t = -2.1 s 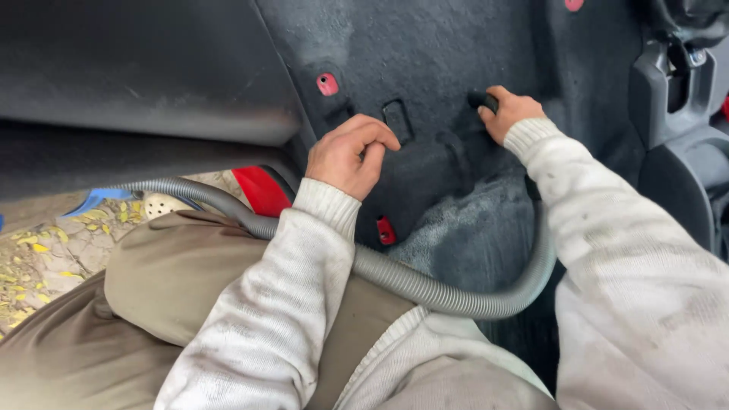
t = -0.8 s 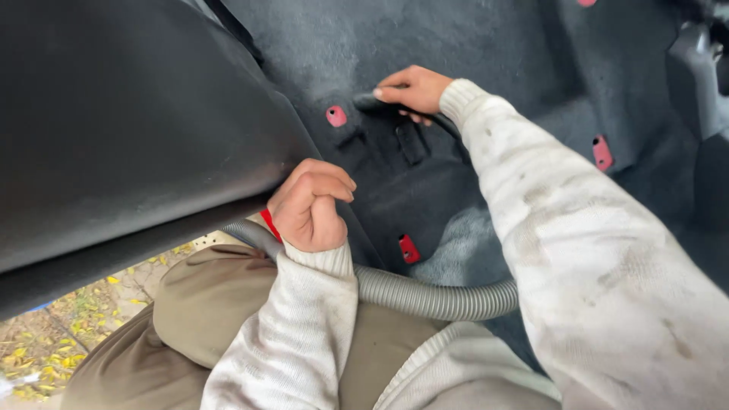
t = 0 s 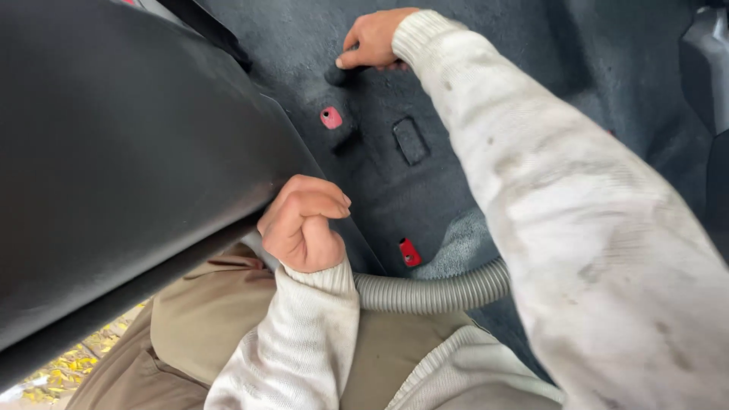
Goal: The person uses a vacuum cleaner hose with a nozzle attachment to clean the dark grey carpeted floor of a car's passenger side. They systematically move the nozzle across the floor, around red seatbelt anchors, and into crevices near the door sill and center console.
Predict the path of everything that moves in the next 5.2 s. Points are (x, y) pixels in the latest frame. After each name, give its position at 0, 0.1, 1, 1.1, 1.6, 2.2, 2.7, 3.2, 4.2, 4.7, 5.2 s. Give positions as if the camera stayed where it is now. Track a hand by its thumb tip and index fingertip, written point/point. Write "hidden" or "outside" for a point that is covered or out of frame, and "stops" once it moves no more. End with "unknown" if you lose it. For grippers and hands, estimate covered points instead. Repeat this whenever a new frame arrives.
grey ribbed vacuum hose with black nozzle: (344, 73) (335, 93) (318, 92) (330, 92) (348, 82) (358, 78) (287, 69) (284, 79) (283, 76) (289, 78) (275, 57)
left hand: (316, 209)/(337, 213) (318, 211)/(339, 215) (329, 211)/(341, 222) (329, 209)/(340, 219) (328, 213)/(339, 226) (341, 208)/(347, 219) (346, 190)/(357, 196) (345, 182)/(357, 189) (345, 178)/(353, 186) (342, 174)/(354, 179) (344, 171)/(356, 176)
right hand: (335, 74)/(345, 72) (318, 84)/(331, 87) (308, 93)/(313, 81) (313, 108)/(318, 101) (332, 83)/(344, 82) (370, 93)/(355, 62) (300, 79)/(313, 53) (298, 86)/(311, 58) (302, 82)/(319, 60) (297, 83)/(324, 55) (291, 67)/(291, 36)

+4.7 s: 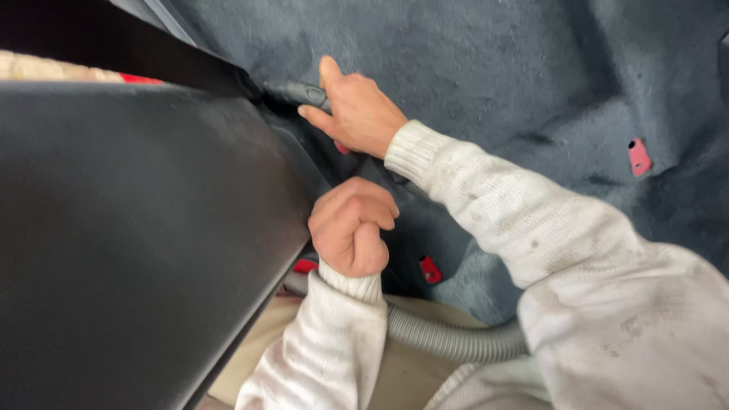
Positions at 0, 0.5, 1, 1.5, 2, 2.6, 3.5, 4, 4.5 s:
grey ribbed vacuum hose with black nozzle: (303, 95) (289, 77) (294, 107) (308, 103) (339, 102) (337, 104) (341, 91) (337, 101) (328, 110)
left hand: (369, 210)/(382, 217) (371, 207)/(384, 214) (370, 214)/(382, 221) (370, 205)/(383, 215) (406, 213)/(407, 218) (407, 207)/(409, 212) (402, 204)/(405, 209) (401, 202)/(403, 204) (407, 205)/(410, 209)
right hand: (311, 100)/(338, 69) (306, 87)/(304, 54) (313, 103)/(302, 73) (327, 102)/(324, 79) (347, 96)/(345, 69) (348, 110)/(346, 80) (344, 103)/(343, 75) (350, 109)/(346, 81) (335, 111)/(330, 85)

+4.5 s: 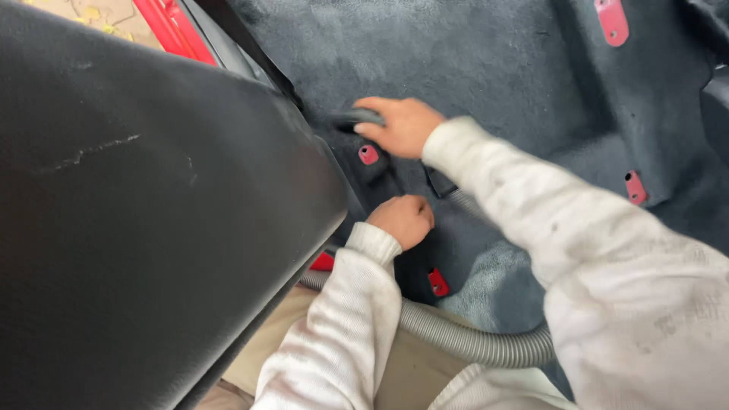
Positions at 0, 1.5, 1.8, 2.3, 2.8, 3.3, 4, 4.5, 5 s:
grey ribbed vacuum hose with black nozzle: (359, 118) (321, 13) (295, 6) outside (290, 14) outside (274, 5) (274, 6) outside
left hand: (423, 209)/(425, 215) (361, 140)/(353, 121) (364, 142)/(354, 125) (364, 144)/(356, 128) (372, 132)/(368, 128) (387, 135)/(390, 131) (401, 141)/(396, 134) (403, 135)/(400, 129) (394, 127)/(392, 125)
right hand: (366, 119)/(362, 97) (316, 23)/(319, 2) (296, 11)/outside outside outside outside outside outside outside

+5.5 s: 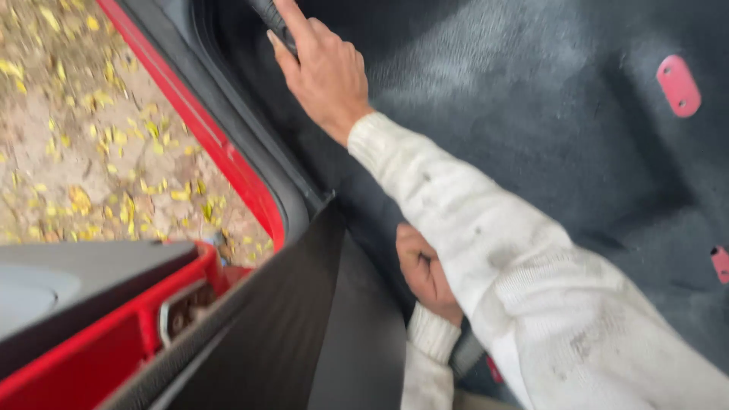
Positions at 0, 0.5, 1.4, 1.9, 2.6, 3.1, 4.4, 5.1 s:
grey ribbed vacuum hose with black nozzle: (271, 18) (466, 341) (252, 47) (275, 93) (309, 54) (352, 36) outside outside
left hand: (441, 227)/(435, 233) (444, 250)/(437, 256) (431, 235)/(422, 231) (408, 207)/(368, 188) (371, 66)/(312, 84) (397, 65)/(326, 67) (354, 37)/outside (409, 29)/outside
right hand: (266, 52)/outside (270, 44)/(269, 20) (272, 63)/(257, 14) (288, 114)/(277, 63) (607, 23)/outside (609, 24)/outside (623, 37)/(592, 4) (624, 37)/(598, 2)

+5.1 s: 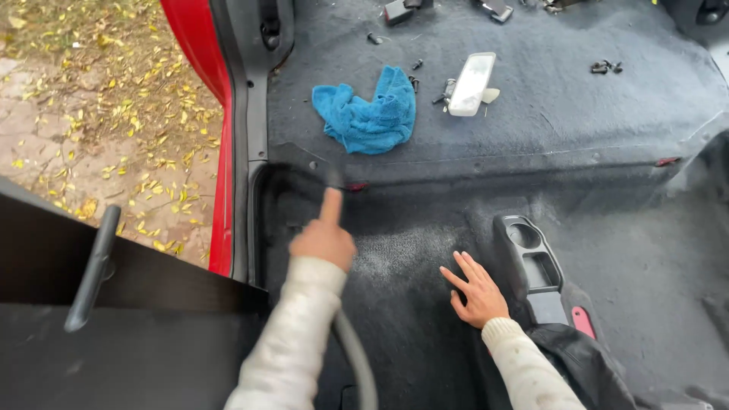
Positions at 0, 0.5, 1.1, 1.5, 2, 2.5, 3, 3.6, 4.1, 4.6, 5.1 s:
grey ribbed vacuum hose with black nozzle: (334, 182) (364, 178) (429, 183) (440, 173) (515, 194) (489, 205) (523, 201) (498, 197) (520, 206) (483, 188) (500, 192)
left hand: (338, 228)/(333, 184) (370, 228)/(370, 181) (417, 237)/(429, 193) (430, 221)/(450, 182) (484, 218)/(515, 203) (465, 229)/(492, 215) (487, 219)/(519, 209) (488, 207)/(513, 189) (499, 202)/(526, 191) (471, 193)/(500, 184) (465, 200)/(490, 192)
right hand: (454, 289)/(442, 265) (452, 285)/(442, 260) (452, 286)/(442, 261) (457, 282)/(448, 254) (459, 286)/(451, 263) (462, 283)/(456, 252) stops

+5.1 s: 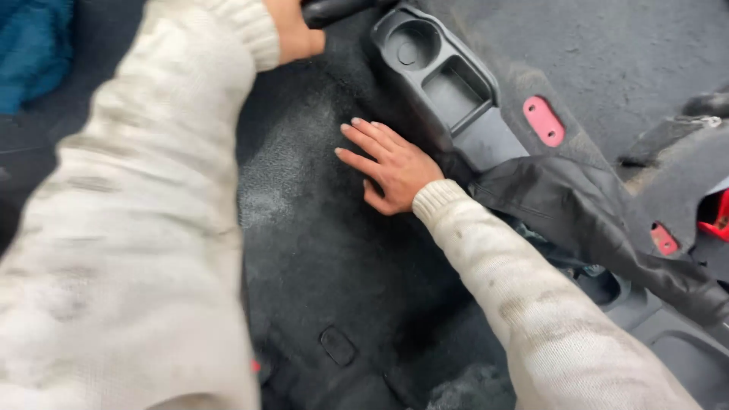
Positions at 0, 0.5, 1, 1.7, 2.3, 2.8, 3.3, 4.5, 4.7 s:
grey ribbed vacuum hose with black nozzle: (333, 9) (310, 45) (309, 36) (336, 30) (325, 46) (314, 60) (355, 71) (373, 69) (352, 62)
left hand: (286, 70)/(319, 19) (291, 66)/(320, 9) (299, 76)/(312, 16) (318, 54)/(338, 9) (350, 71)/(369, 30) (302, 85)/(317, 33) (344, 112)/(353, 59) (363, 132)/(360, 63) (344, 100)/(340, 46)
right hand: (368, 186)/(338, 153) (369, 183)/(340, 151) (371, 183)/(341, 153) (370, 187)/(339, 156) (368, 188)/(340, 156) (371, 183)/(342, 152) (371, 185)/(349, 154) (366, 184)/(356, 148) (367, 187)/(340, 154)

